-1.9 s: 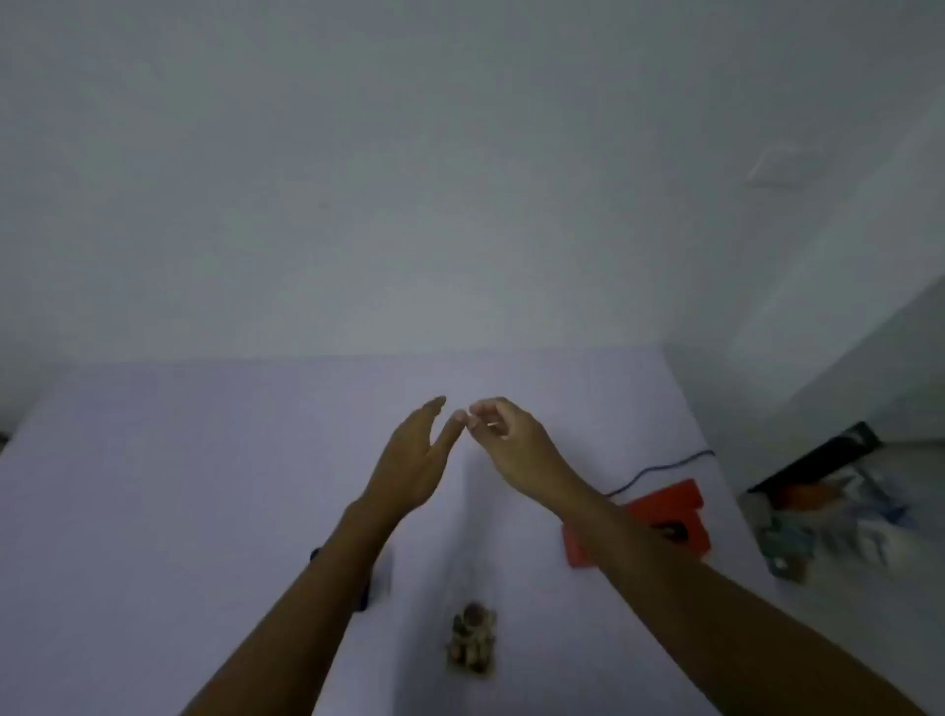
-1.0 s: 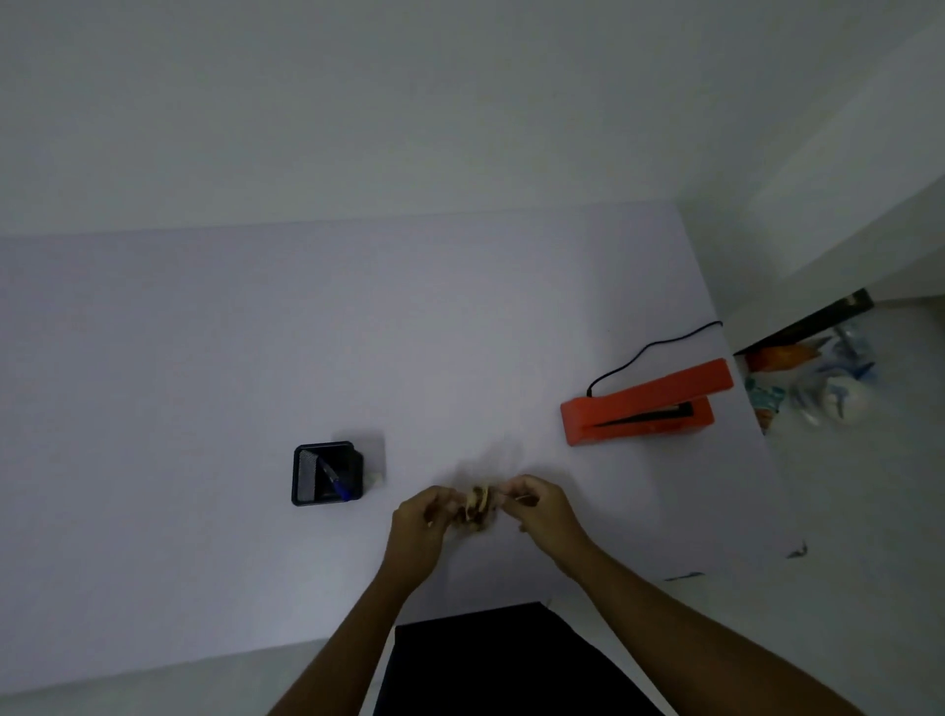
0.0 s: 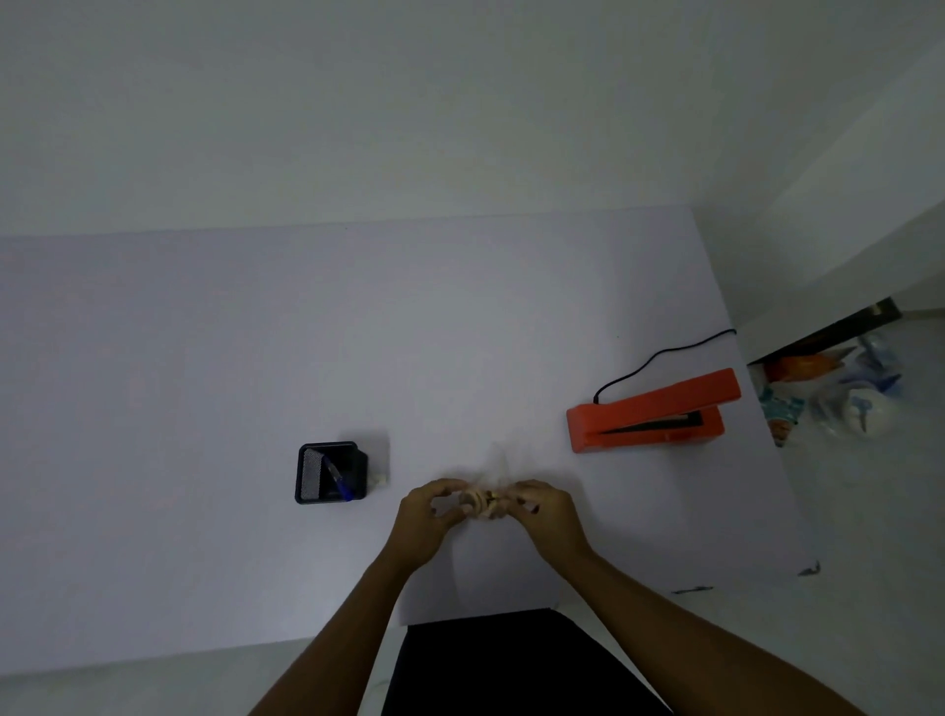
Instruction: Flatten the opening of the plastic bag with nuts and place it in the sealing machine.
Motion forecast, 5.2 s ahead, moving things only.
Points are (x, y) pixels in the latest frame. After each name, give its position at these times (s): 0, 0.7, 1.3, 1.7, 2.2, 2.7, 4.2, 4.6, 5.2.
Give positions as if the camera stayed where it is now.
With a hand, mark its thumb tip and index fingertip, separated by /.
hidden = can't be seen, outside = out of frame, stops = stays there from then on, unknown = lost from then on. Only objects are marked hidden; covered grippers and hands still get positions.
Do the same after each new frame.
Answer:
clear plastic bag of nuts: (484, 500) (482, 504) (484, 508) (480, 511) (476, 514) (481, 505) (482, 526) (550, 521) (665, 476)
left hand: (470, 507)/(470, 488) (443, 491)/(449, 496) (458, 492)/(447, 512) (453, 491)/(441, 505) (455, 490)/(441, 502) (455, 490)/(442, 501) (451, 501)/(452, 506) (519, 496)/(522, 502) (641, 447)/(652, 463)
right hand: (502, 505)/(496, 498) (504, 492)/(504, 489) (504, 504)/(516, 517) (503, 506)/(528, 519) (473, 473)/(468, 478) (488, 436)/(480, 435) (494, 507)/(492, 508) (574, 506)/(563, 507) (685, 467)/(672, 476)

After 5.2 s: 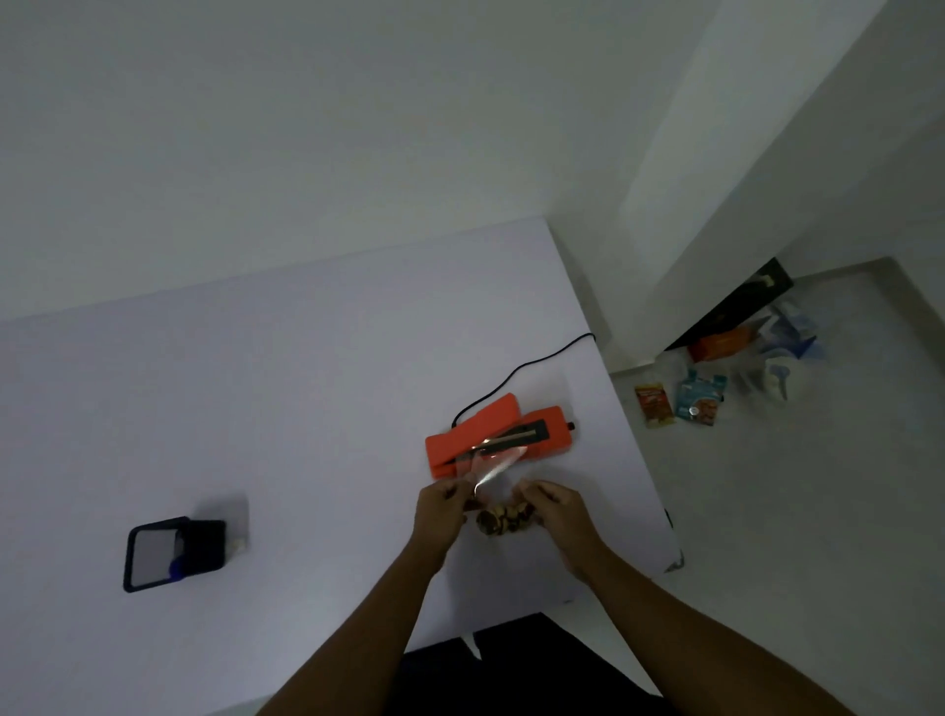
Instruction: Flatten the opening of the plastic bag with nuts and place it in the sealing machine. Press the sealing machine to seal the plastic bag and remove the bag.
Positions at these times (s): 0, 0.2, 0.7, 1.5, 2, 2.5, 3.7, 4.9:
left hand: (471, 475)/(484, 489) (475, 464)/(484, 471) (473, 461)/(476, 470) stops
right hand: (522, 486)/(512, 497) (525, 470)/(519, 488) (522, 459)/(519, 477) (525, 450)/(519, 469) (535, 402)/(538, 415) (542, 400)/(550, 402) (553, 409)/(562, 423) (547, 406)/(554, 412)

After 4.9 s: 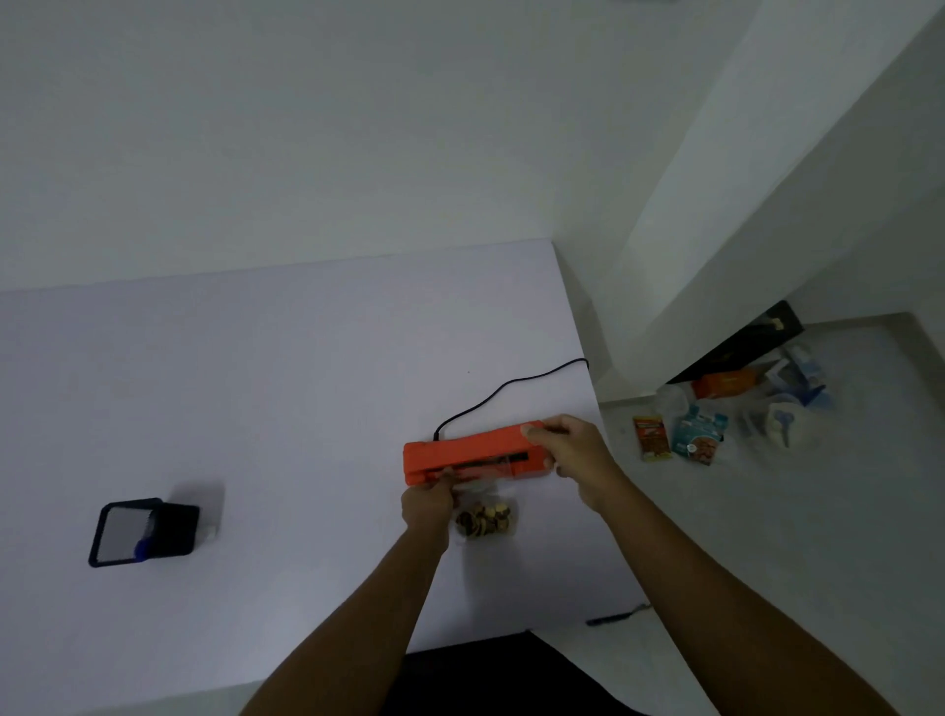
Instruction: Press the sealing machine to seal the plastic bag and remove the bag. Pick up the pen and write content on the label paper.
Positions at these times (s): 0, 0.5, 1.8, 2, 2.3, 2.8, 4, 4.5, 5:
clear plastic bag of nuts: (483, 508) (481, 525) (482, 496) (481, 497) (490, 486) (494, 480) (232, 531) (150, 533) (51, 529)
orange heat sealer: (477, 455) (502, 450) (474, 451) stops
left hand: (449, 469)/(450, 482) (446, 473)/(451, 480) (441, 461)/(443, 459) (445, 456)/(447, 454) (461, 445)/(464, 444) (468, 460)/(477, 469) (275, 536)/(278, 517) (192, 508)/(199, 497) (95, 535)/(99, 535)
right hand: (526, 428)/(533, 435) (416, 459)/(403, 426) (550, 485)/(530, 477) (550, 486)/(531, 475) (549, 486)/(530, 478) (547, 486)/(530, 478) (342, 524)/(341, 536) (278, 507)/(287, 503) (109, 564)/(123, 536)

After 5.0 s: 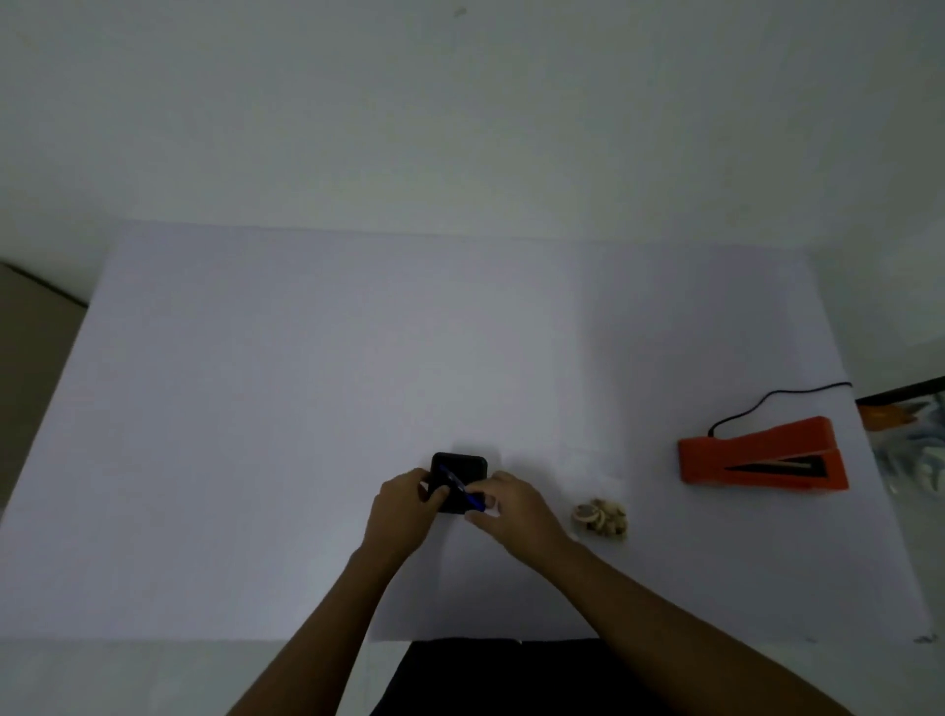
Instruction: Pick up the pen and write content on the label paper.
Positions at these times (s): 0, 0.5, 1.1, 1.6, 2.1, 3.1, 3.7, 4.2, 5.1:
black square pen holder: (458, 481) (441, 439) stops
blue marker pen: (465, 493) (477, 451) (524, 429) (529, 450) (604, 443) (543, 486) (537, 474) (510, 497) (510, 504)
small blue pen cap: hidden (440, 456) hidden hidden hidden (429, 501) stops
left hand: (444, 483)/(433, 482) (416, 441)/(418, 453) (485, 448)/(480, 470) (498, 459)/(489, 492) (443, 495)/(441, 501) (431, 506)/(428, 500) (462, 514)/(463, 507) (478, 519)/(474, 525) (466, 503)/(470, 509)
right hand: (466, 513)/(463, 488) (498, 445)/(494, 444) (528, 399)/(518, 421) (520, 434)/(518, 453) (596, 433)/(588, 448) (530, 463)/(523, 495) (516, 459)/(503, 479) (492, 482)/(489, 509) (491, 495)/(491, 518)

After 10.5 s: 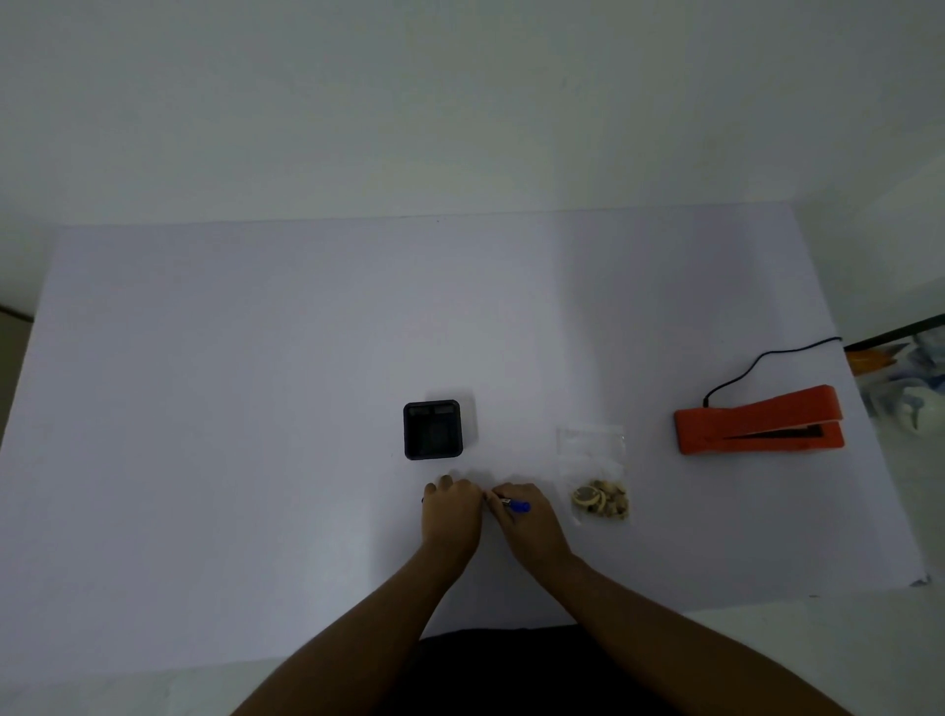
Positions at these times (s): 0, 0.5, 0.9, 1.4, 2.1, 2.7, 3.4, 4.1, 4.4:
blue marker pen: (511, 503) (511, 505) (512, 503) (511, 514) (511, 508) (516, 504) (512, 506) (521, 477) (524, 475)
small blue pen cap: (422, 500) (422, 500) (422, 500) hidden hidden hidden hidden (447, 483) (464, 481)
left hand: (463, 502)/(469, 506) (463, 503)/(468, 507) (463, 503)/(467, 507) (459, 503)/(464, 509) (461, 501)/(465, 508) (462, 502)/(464, 507) (418, 499)/(420, 509) (430, 486)/(447, 482) (447, 483)/(468, 480)
right hand: (489, 494)/(490, 514) (491, 494)/(496, 519) (493, 493)/(499, 517) (486, 500)/(485, 523) (491, 497)/(493, 520) (499, 493)/(500, 516) (483, 498)/(485, 518) (513, 441)/(477, 474) (518, 441)/(480, 476)

